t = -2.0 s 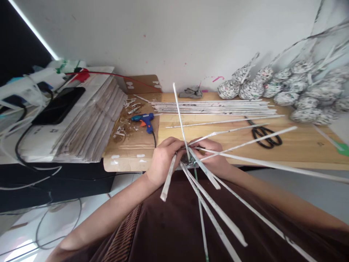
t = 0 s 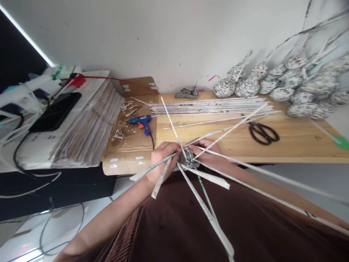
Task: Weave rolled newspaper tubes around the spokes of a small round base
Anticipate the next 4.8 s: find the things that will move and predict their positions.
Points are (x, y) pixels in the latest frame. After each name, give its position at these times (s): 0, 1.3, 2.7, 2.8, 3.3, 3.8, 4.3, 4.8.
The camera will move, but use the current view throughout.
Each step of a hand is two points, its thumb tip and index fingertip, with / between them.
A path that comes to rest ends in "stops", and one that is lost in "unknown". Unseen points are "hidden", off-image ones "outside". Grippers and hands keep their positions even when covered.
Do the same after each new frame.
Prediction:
left hand: (178, 151)/(181, 153) (176, 148)/(179, 149) (178, 149)/(183, 145) (179, 148)/(183, 144) (177, 148)/(182, 145) (178, 148)/(181, 148) (178, 148)/(183, 147) (180, 149)/(184, 146)
right hand: (187, 147)/(186, 146) (192, 139)/(194, 152) (185, 154)/(183, 152) (188, 148)/(184, 147) (193, 145)/(188, 143) (196, 151)/(189, 145) (197, 151)/(184, 153) (201, 144)/(199, 134)

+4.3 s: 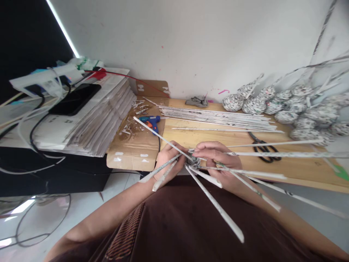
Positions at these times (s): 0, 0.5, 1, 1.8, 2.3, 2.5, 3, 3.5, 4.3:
left hand: (184, 152)/(188, 152) (185, 153)/(190, 151) (186, 153)/(191, 151) (185, 152)/(189, 151) (187, 150)/(192, 149) (188, 151)/(192, 150) (185, 156)/(191, 148) (188, 155)/(188, 154) (197, 156)/(192, 156)
right hand: (205, 157)/(194, 156) (209, 150)/(209, 141) (213, 140)/(212, 139) (196, 152)/(198, 153) (196, 151)/(198, 152) (194, 151)/(197, 151) (197, 150)/(196, 151) (196, 151)/(195, 153) (191, 151)/(193, 153)

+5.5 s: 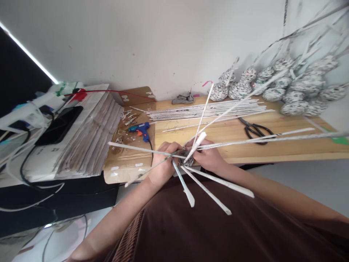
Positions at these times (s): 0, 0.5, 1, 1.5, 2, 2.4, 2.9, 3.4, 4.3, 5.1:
left hand: (178, 151)/(182, 153) (180, 152)/(182, 154) (183, 153)/(184, 154) (180, 151)/(181, 150) (177, 151)/(183, 150) (179, 151)/(182, 150) (181, 153)/(184, 154) (183, 154)/(185, 156) (179, 151)/(183, 148) (181, 153)/(186, 146)

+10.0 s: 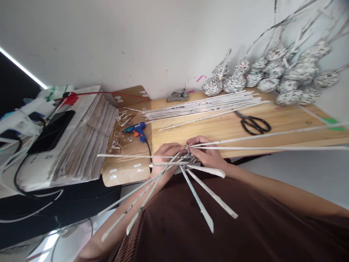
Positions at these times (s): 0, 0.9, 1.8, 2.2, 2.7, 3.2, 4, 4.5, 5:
left hand: (184, 154)/(185, 149) (178, 150)/(177, 152) (176, 149)/(178, 151) (177, 148)/(181, 148) (179, 151)/(183, 148) (178, 151)/(181, 150) (177, 150)/(181, 149) (178, 148)/(182, 147) (180, 148)/(183, 147)
right hand: (189, 148)/(190, 148) (182, 161)/(181, 152) (191, 142)/(194, 140) (188, 144)/(190, 141) (186, 144)/(193, 144) (189, 142)/(191, 147) (201, 158)/(186, 148) (194, 146)/(190, 149) (188, 148)/(187, 149)

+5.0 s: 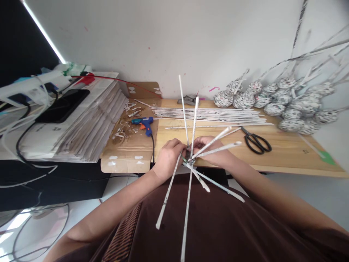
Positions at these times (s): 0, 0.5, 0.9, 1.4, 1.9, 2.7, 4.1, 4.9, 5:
left hand: (184, 149)/(187, 149) (185, 150)/(188, 150) (187, 150)/(189, 151) (186, 150)/(187, 153) (185, 148)/(183, 148) (185, 149)/(187, 152) (184, 153)/(186, 155) stops
right hand: (192, 151)/(191, 151) (196, 151)/(192, 151) (195, 150)/(193, 151) (198, 153)/(191, 153) (198, 153)/(192, 154) (197, 155)/(191, 156) stops

